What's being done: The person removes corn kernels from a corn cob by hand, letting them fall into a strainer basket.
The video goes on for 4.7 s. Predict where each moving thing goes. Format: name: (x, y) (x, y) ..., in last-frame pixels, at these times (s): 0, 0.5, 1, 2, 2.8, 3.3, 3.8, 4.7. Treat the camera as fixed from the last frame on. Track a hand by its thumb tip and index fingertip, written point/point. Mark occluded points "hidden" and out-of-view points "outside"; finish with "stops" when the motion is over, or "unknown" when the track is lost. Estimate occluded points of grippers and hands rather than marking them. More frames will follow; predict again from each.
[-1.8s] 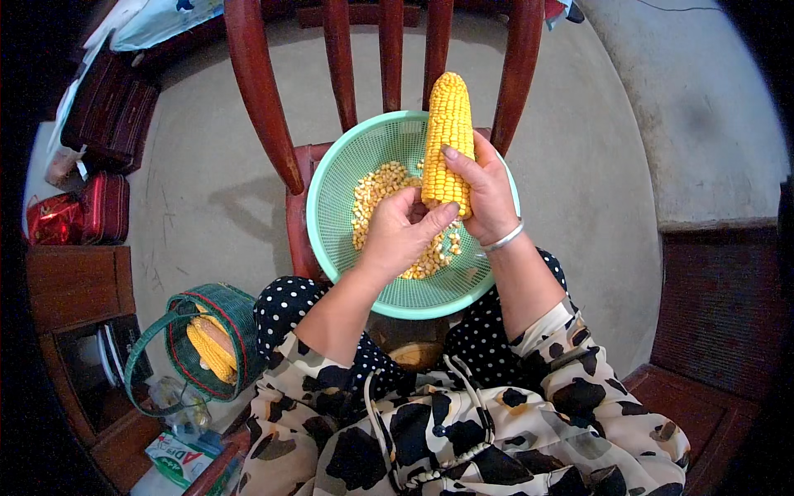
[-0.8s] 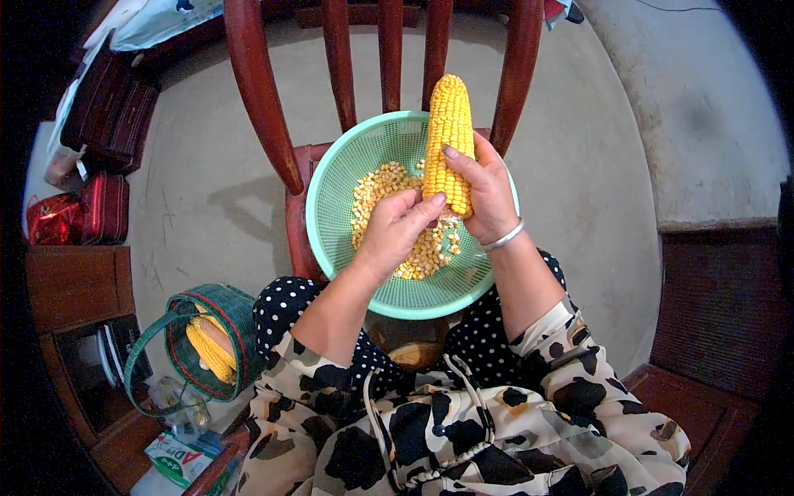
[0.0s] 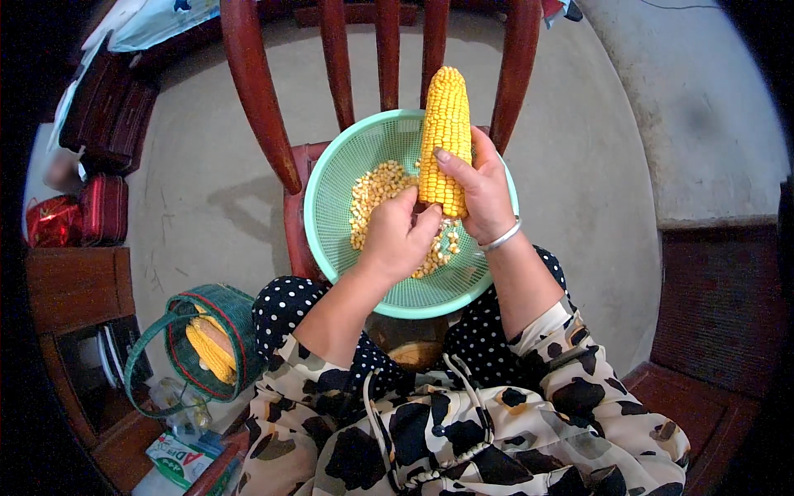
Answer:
yellow corn cob: (445, 143) (436, 148) (464, 155) (465, 154) (462, 156) (466, 154) (462, 155) (459, 155)
left hand: (433, 206)/(436, 206) (435, 188)/(441, 183) (446, 200)/(457, 199) (445, 212)/(452, 191) (458, 218)/(457, 198) (434, 207)/(448, 199) (450, 205)/(457, 204) (440, 210)/(451, 203)
right hand: (440, 151)/(452, 125) (441, 155)/(449, 129) (468, 140)/(456, 135) (473, 138)/(453, 136) (471, 138)/(452, 136) (476, 136)/(454, 135) (472, 138)/(450, 135) (465, 140)/(452, 136)

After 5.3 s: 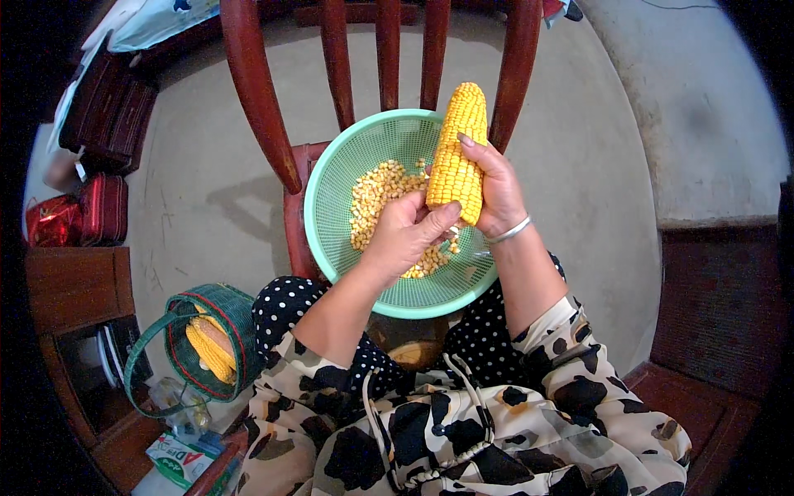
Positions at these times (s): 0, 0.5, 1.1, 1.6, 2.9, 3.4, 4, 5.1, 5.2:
left hand: (453, 205)/(457, 199) (450, 213)/(457, 205) (428, 197)/(435, 187) (451, 208)/(448, 193) (450, 212)/(449, 191) (448, 213)/(448, 189) (459, 218)/(456, 193) stops

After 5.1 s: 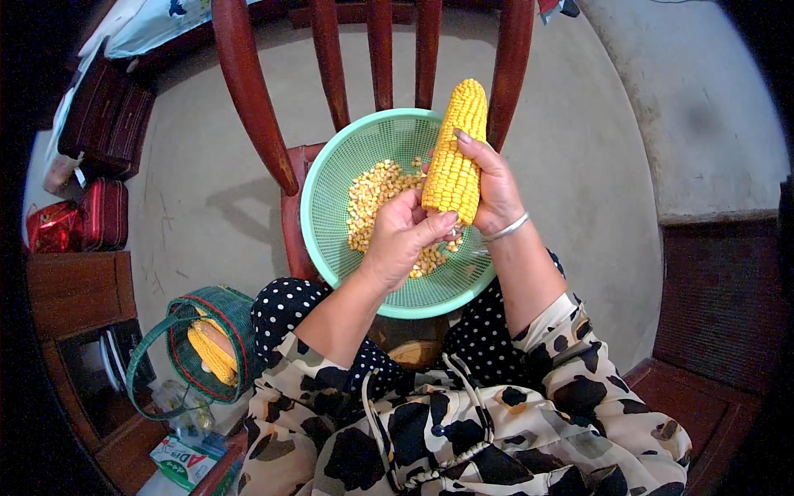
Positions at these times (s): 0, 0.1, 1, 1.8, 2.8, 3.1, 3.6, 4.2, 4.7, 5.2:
left hand: (450, 212)/(449, 193) (451, 215)/(451, 193) (437, 216)/(448, 194) (454, 216)/(451, 193) (432, 209)/(428, 192) (408, 193)/(415, 184) (439, 200)/(445, 200) (443, 214)/(452, 201) (421, 196)/(430, 199) (451, 209)/(449, 205)

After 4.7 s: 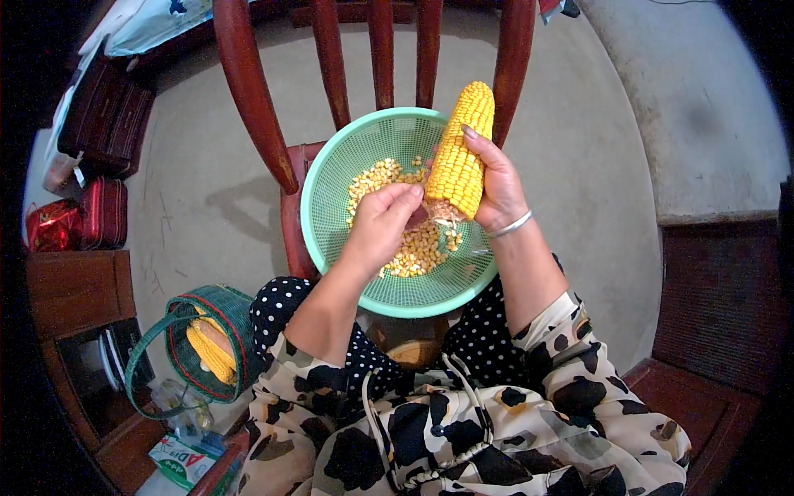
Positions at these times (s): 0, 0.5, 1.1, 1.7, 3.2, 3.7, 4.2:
yellow corn cob: (462, 151) (456, 152) (461, 153) (455, 154) (452, 146) stops
left hand: (421, 194)/(430, 197) (450, 207)/(449, 203) (423, 210)/(437, 200) (447, 217)/(442, 203) (450, 213)/(447, 196) (423, 217)/(439, 194) (451, 208)/(445, 195)
right hand: (470, 131)/(449, 130) (462, 134)/(444, 133) (466, 133)/(450, 132) (454, 137)/(447, 132) (456, 138)/(449, 126) (453, 138)/(454, 119) (449, 139)/(453, 119)

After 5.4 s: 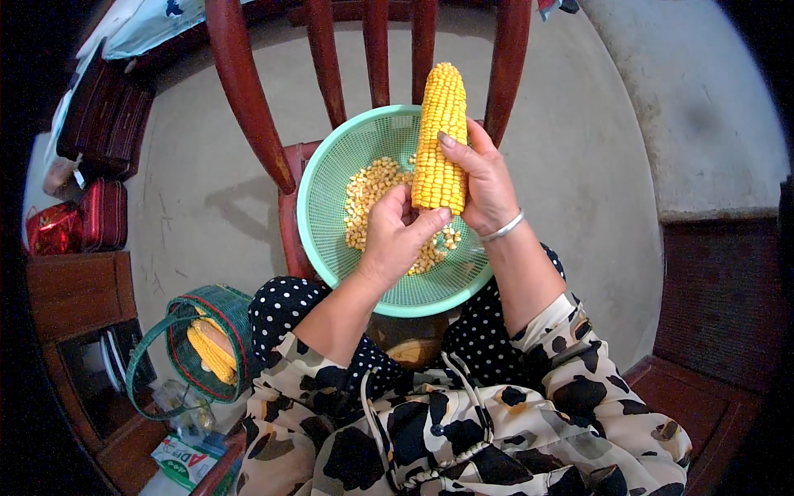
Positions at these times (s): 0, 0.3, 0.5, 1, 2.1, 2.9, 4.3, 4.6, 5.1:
left hand: (446, 209)/(437, 193) (441, 209)/(438, 190) (429, 214)/(437, 191) (426, 216)/(437, 195) (444, 203)/(440, 193) (435, 207)/(441, 191) (437, 202)/(438, 186) (434, 217)/(438, 189) (437, 213)/(437, 185)
right hand: (444, 138)/(448, 115) (445, 138)/(451, 113) (437, 141)/(448, 115) (426, 148)/(442, 116) (437, 138)/(447, 119) (435, 140)/(448, 119) (439, 140)/(455, 126) (430, 144)/(453, 124) (439, 142)/(451, 128)

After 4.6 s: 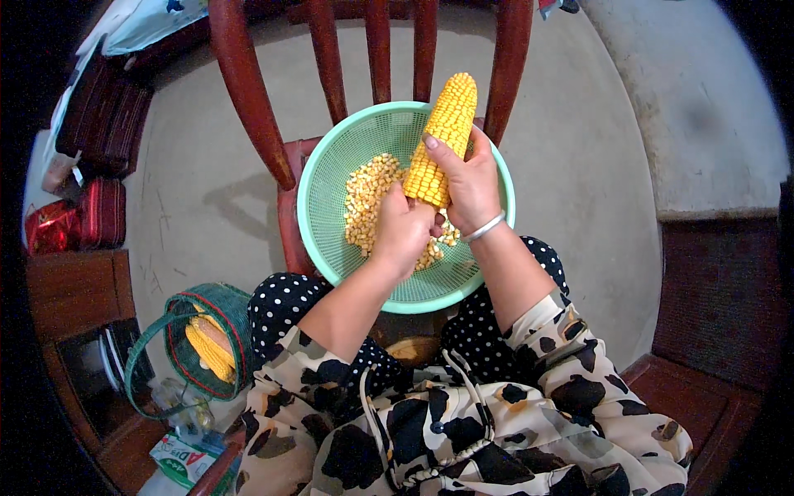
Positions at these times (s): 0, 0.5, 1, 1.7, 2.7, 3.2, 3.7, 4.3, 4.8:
yellow corn cob: (442, 140) (446, 143) (454, 143) hidden (453, 143) (453, 143) (461, 140) (451, 153) (450, 152)
left hand: (435, 213)/(439, 185) (438, 209)/(438, 181) (428, 192)/(435, 179) (440, 195)/(442, 186) (418, 187)/(431, 187) (441, 198)/(441, 189) (437, 209)/(427, 173) (402, 188)/(410, 183) (442, 200)/(432, 188)
right hand: (431, 140)/(454, 121) (441, 139)/(452, 124) (457, 141)/(449, 123) unknown

